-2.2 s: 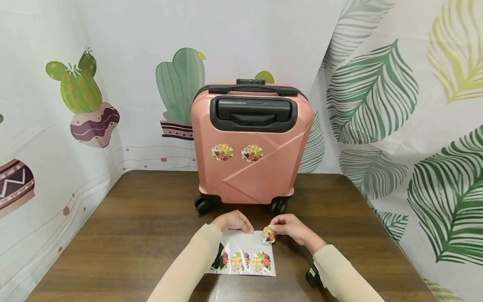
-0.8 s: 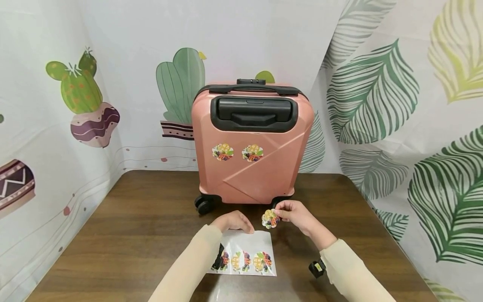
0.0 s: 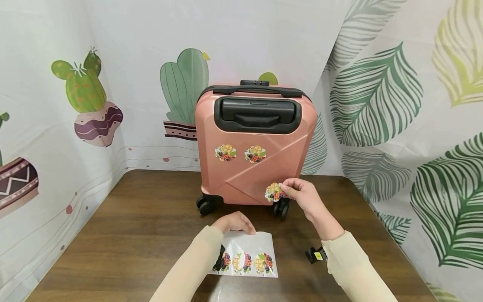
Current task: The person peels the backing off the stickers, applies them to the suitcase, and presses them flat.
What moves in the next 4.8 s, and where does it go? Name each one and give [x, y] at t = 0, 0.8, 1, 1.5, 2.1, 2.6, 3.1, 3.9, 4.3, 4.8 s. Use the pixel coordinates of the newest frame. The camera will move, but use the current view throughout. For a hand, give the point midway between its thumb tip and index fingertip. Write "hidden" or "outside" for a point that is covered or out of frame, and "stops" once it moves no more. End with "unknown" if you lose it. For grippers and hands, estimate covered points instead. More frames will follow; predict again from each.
colorful fruit sticker: [275, 192] [283, 171] [284, 166] [287, 160] stops
right hand: [282, 187] [294, 167] [295, 163] [298, 158] [298, 156] stops

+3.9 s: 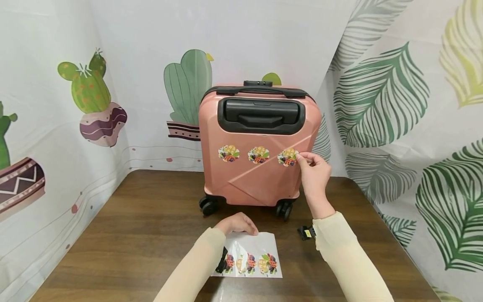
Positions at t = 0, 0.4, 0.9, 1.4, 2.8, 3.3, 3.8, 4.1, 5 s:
left hand: [258, 235] [257, 235] [257, 235] [257, 235] [257, 235] [258, 235] [258, 234] [257, 233] [254, 225]
right hand: [300, 154] [300, 154] [300, 154] [301, 154] [295, 169] [293, 201] [290, 228] [290, 235] [296, 243]

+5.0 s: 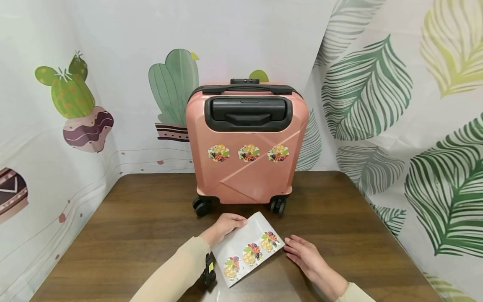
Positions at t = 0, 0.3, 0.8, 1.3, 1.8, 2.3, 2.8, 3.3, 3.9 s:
white sticker backing sheet: [247, 248] [250, 246] [255, 247] [262, 246] [264, 257] [262, 262] [266, 259] stops
left hand: [248, 224] [248, 220] [247, 220] [246, 225] [244, 224] [244, 224] [244, 229] [240, 233] [240, 234]
right hand: [290, 239] [282, 243] [276, 245] [282, 235] [274, 235] [265, 238] [261, 235] [257, 234] [253, 233]

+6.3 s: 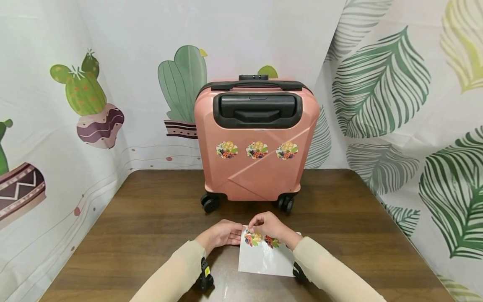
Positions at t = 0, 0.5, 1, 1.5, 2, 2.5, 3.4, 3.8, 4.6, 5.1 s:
right hand: [250, 231] [250, 231] [250, 231] [251, 231] [253, 233] [254, 233] [257, 232] [258, 233] stops

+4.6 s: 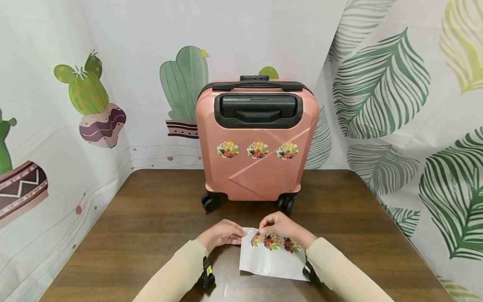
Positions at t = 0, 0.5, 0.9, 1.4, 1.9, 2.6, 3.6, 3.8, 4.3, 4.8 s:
colorful fruit sticker: [258, 239] [260, 239] [262, 239] [256, 227] [248, 215] [241, 203] [233, 187] [231, 184] [229, 178] [228, 176]
right hand: [261, 233] [262, 232] [264, 231] [260, 221] [256, 211] [251, 203] [241, 187] [240, 184] [236, 179] [236, 176]

